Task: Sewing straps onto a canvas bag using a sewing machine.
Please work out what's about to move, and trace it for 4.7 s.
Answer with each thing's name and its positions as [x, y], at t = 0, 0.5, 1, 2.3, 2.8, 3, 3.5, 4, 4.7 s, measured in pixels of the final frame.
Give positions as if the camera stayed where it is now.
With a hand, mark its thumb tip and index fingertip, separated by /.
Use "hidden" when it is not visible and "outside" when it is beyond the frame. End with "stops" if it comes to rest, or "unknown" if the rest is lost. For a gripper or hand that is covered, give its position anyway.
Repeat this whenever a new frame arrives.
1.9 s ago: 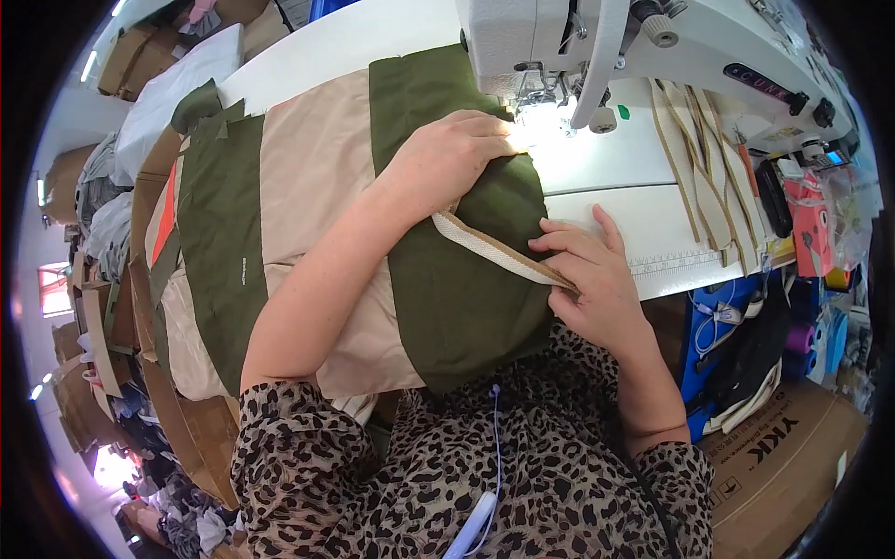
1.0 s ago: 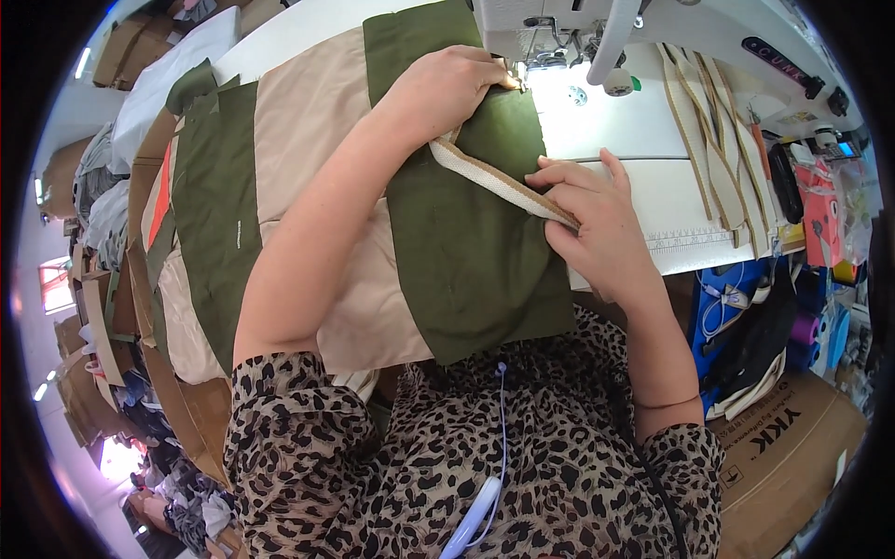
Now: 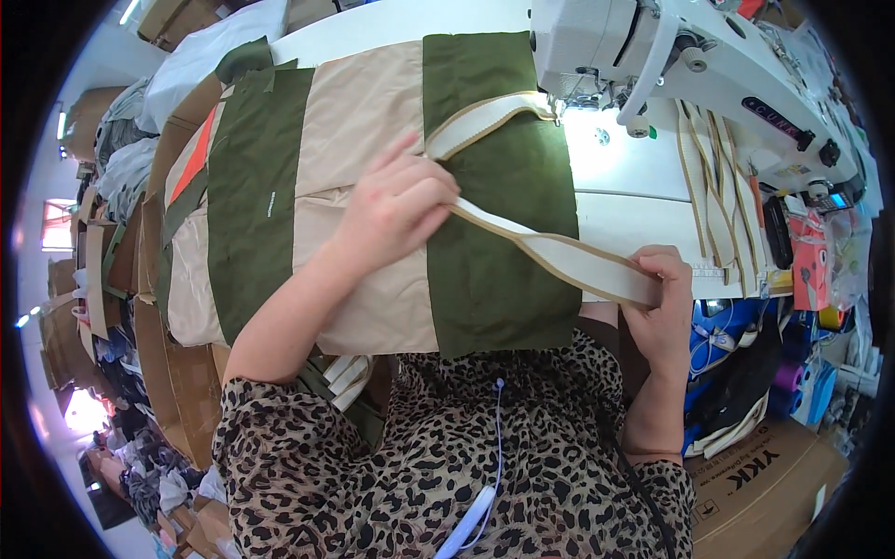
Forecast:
green and beige canvas bag panel: [385, 189] [385, 189] [395, 197] [381, 163] [383, 160] [383, 159] [386, 143] [389, 144] [386, 127]
white strap with tan edges: [447, 196] [391, 167] [390, 150] [386, 98] [385, 96] [383, 94] [390, 73] [398, 72] [395, 63]
left hand: [445, 202]/[441, 200] [542, 265]/[578, 239] [523, 260]/[561, 245] [510, 186]/[539, 178] [521, 182]/[550, 170] [518, 182]/[548, 169] [519, 155]/[544, 148] [520, 152]/[547, 145] [517, 119]/[544, 115]
right hand: [615, 289]/[634, 263] [571, 251]/[559, 230] [580, 303]/[567, 278] [556, 243]/[557, 226] [559, 255]/[558, 240] [559, 255]/[558, 240] [567, 237]/[558, 216] [564, 242]/[562, 222] [558, 209]/[558, 199]

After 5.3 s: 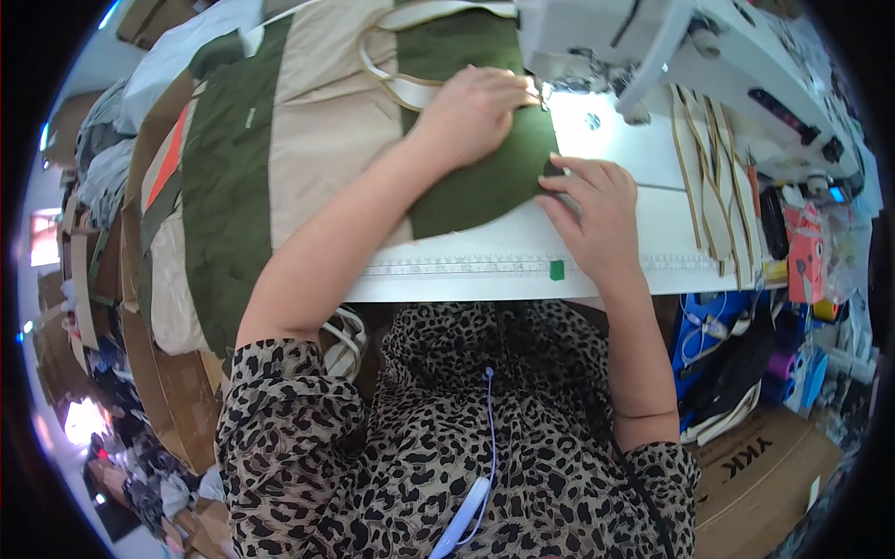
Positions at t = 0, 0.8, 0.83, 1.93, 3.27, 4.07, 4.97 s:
green and beige canvas bag panel: [364, 119] [348, 221] [339, 230] [231, 398] stops
white strap with tan edges: [366, 49] [384, 169] [377, 165] [361, 303] hidden hidden hidden
green and beige canvas bag panel with orange triangle: [162, 210] [162, 210] [162, 210] [162, 210] [268, 263] [325, 252] [381, 200]
left hand: [504, 108]/[530, 98] [279, 195]/[259, 198] [261, 206]/[245, 207] [250, 427]/[241, 438] [467, 297]/[459, 282] [494, 98]/[502, 56] [335, 112]/[322, 71]
right hand: [549, 197]/[553, 183] [443, 247]/[445, 239] [456, 244]/[457, 226] [390, 315]/[390, 290] [501, 254]/[480, 224] [512, 295]/[503, 273] [715, 150]/[725, 149]

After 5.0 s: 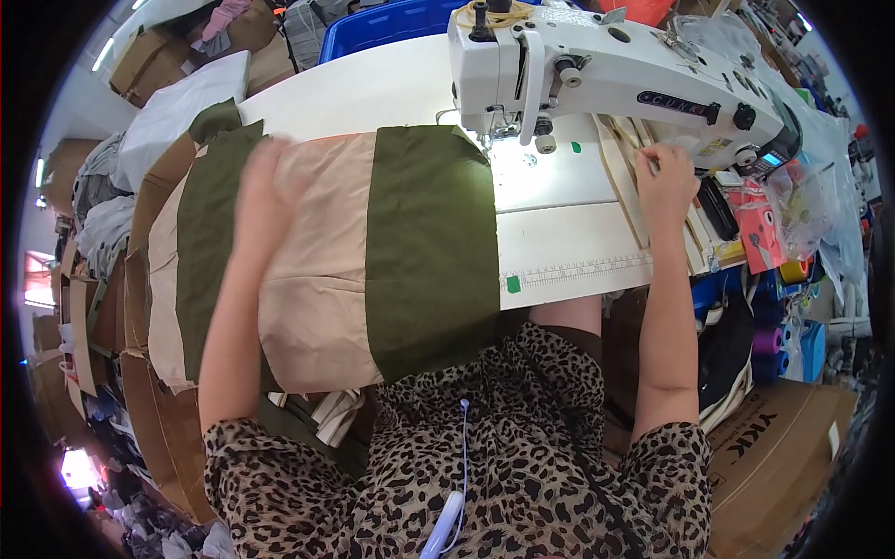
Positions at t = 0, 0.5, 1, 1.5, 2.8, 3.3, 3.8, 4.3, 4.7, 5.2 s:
green and beige canvas bag panel with orange triangle: [350, 254] [357, 252] [351, 259] [351, 259] [350, 258] [340, 254] [338, 248] [338, 246] [341, 239] [342, 233]
white strap with tan edges: hidden [632, 174] [605, 204] [493, 306] [423, 329] [417, 315] [415, 316] [413, 322] [411, 301] [410, 294]
left hand: [306, 181]/[293, 146] [421, 244]/[411, 195] [424, 234]/[415, 190] [545, 225]/[548, 231] [459, 213]/[463, 191] [459, 207]/[466, 196] [463, 210]/[474, 200] [463, 213]/[473, 202] [464, 196]/[472, 186] [467, 191]/[474, 181]
right hand: [640, 157]/[650, 154] [641, 168]/[645, 146] [593, 147]/[609, 142] [498, 395]/[481, 391] [516, 315]/[491, 302] [488, 292]/[483, 275] [484, 300]/[482, 277] [481, 307]/[481, 280] [486, 295]/[482, 261] [482, 291]/[484, 254]

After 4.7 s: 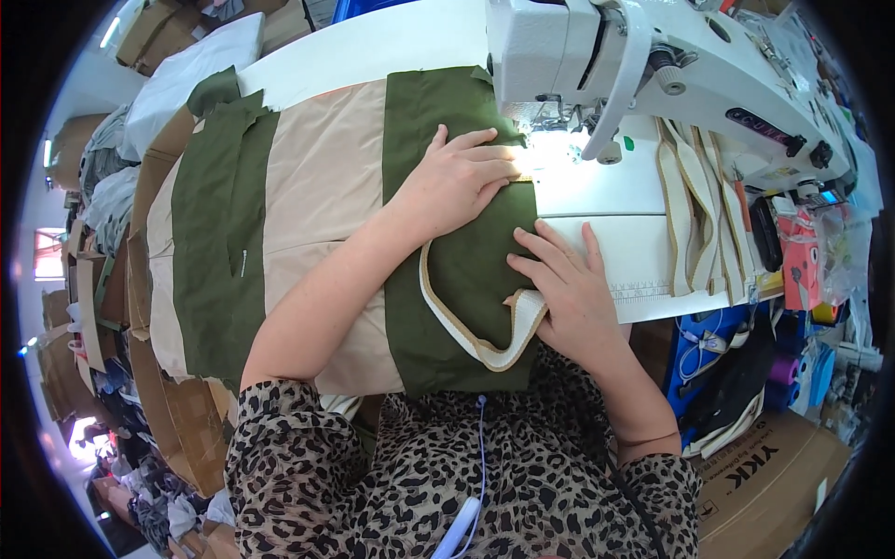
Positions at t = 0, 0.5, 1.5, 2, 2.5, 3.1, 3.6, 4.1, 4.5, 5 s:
green and beige canvas bag panel with orange triangle: [357, 231] [358, 223] [357, 228] [363, 223] [366, 229] [346, 234] [346, 234] [357, 228] [358, 227] [355, 193]
white strap with tan edges: [434, 300] [433, 293] [431, 292] [426, 257] [433, 265] [419, 234] [345, 192] [336, 183] [337, 178] [338, 132]
left hand: [501, 183]/[511, 172] [505, 178]/[514, 167] [500, 165]/[517, 158] [493, 137]/[515, 132] [451, 196]/[462, 151] [502, 320]/[527, 297] [466, 272]/[493, 246] [494, 271]/[519, 259] [491, 271]/[517, 258] [491, 207]/[514, 194]
right hand: [517, 301]/[517, 263] [513, 297]/[520, 256] [530, 306]/[529, 264] [525, 279]/[525, 235] [537, 275]/[542, 244] [579, 313]/[577, 305] [545, 265]/[529, 250] [540, 329]/[523, 309] [537, 331]/[523, 312] [533, 263]/[531, 250]

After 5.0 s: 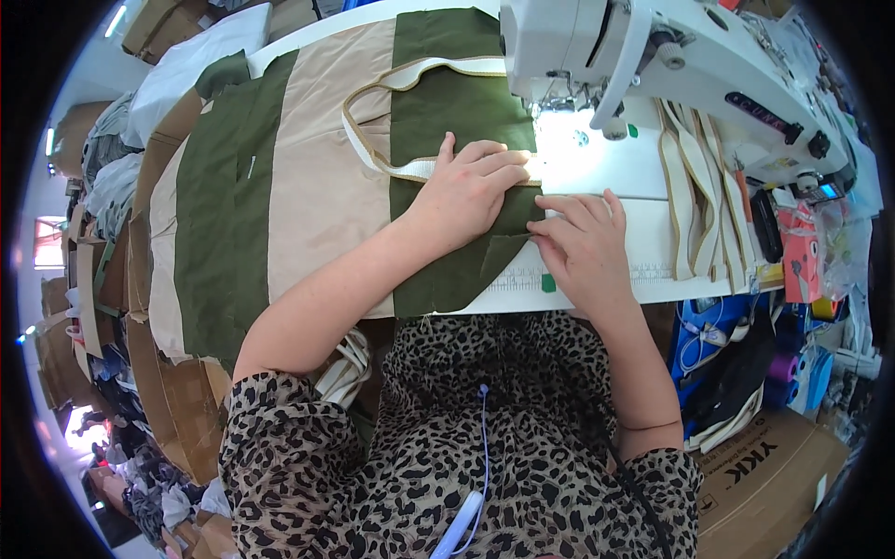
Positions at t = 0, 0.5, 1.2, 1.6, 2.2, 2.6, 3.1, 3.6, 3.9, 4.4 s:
green and beige canvas bag panel with orange triangle: [364, 170] [365, 165] [361, 154] [368, 141] [368, 145] [371, 128] [369, 128] [356, 141] [333, 231] [359, 239]
white strap with tan edges: [348, 112] [346, 112] [347, 99] [357, 82] [355, 81] [356, 70] [356, 67] [342, 79] [364, 204] [511, 187]
left hand: [497, 189]/[519, 177] [498, 192]/[522, 178] [495, 173]/[517, 162] [501, 159]/[522, 150] [497, 155]/[518, 146] [497, 130]/[517, 121] [497, 126]/[517, 118] [488, 132]/[506, 124] [483, 316]/[497, 314] [280, 206]/[269, 206]
right hand: [538, 244]/[536, 232] [543, 246]/[538, 230] [542, 250]/[533, 225] [548, 245]/[537, 215] [544, 246]/[536, 225] [547, 224]/[538, 204] [552, 227]/[537, 195] [567, 223]/[547, 195] [481, 240]/[476, 203] [501, 252]/[541, 190]

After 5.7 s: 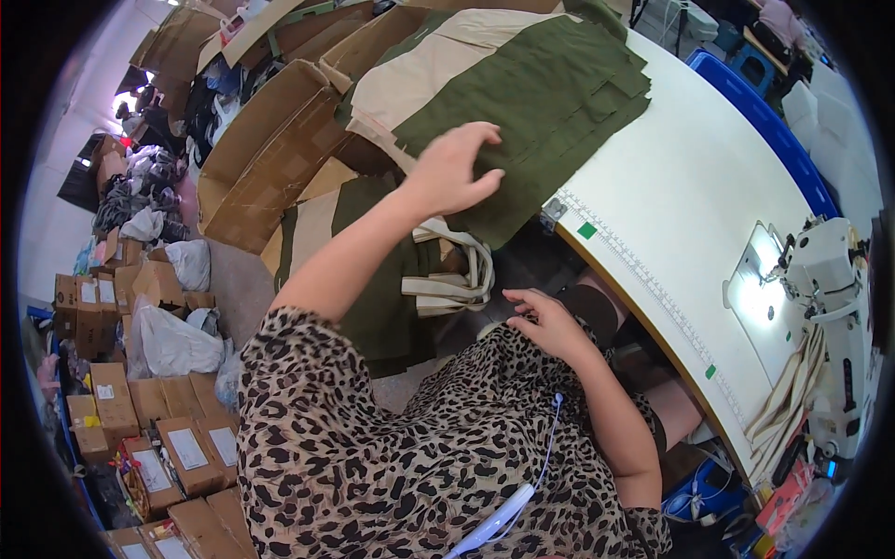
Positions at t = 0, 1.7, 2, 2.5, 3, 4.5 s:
green and beige canvas bag panel: [496, 112] [651, 202] [643, 219] [682, 239] [682, 239] [652, 234]
white strap with tan edges: hidden hidden [782, 375] [766, 417] [681, 367] [666, 296]
left hand: [490, 170]/[489, 138] [659, 242]/[688, 217] [659, 277]/[686, 238] [701, 308]/[729, 287] [737, 358]/[734, 358] [715, 281]/[724, 275]
right hand: [510, 323]/[506, 294] [647, 349]/[678, 322] [783, 363]/[796, 361] [792, 364]/[805, 351] [592, 455]/[615, 413] [654, 385]/[658, 380]

